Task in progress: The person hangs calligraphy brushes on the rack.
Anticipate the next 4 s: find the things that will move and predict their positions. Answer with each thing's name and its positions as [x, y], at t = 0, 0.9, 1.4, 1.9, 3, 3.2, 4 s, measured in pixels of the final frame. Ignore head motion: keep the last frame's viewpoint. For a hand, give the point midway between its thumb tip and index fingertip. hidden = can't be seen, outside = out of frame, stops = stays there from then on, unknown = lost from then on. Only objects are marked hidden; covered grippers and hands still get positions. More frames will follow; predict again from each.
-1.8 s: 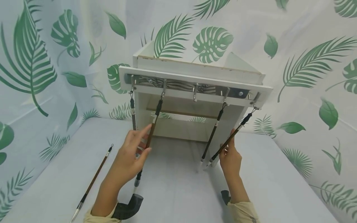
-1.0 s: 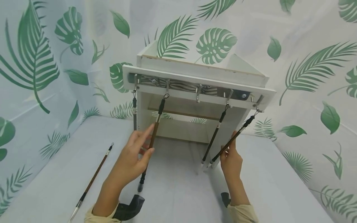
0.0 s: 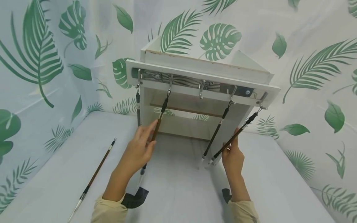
brown calligraphy brush with black ends: [153, 138] [158, 129] [160, 130] [165, 124] stops
reddish-brown calligraphy brush with white band: [94, 176] [94, 176] [94, 176] [94, 176] [94, 176] [94, 176] [101, 169]
left hand: [163, 131] [164, 130] [164, 133] [163, 131] [118, 145] [114, 149] [115, 154]

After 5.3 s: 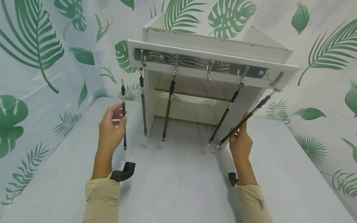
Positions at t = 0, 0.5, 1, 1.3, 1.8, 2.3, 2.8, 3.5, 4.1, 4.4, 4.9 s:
reddish-brown calligraphy brush with white band: [124, 121] [140, 122] [155, 125] [166, 126] [187, 122] [200, 121] [198, 122] [201, 123] stops
left hand: [131, 111] [146, 113] [160, 118] [171, 119] [190, 113] [201, 113] [200, 113] [204, 113] [206, 114] [205, 113] [203, 113]

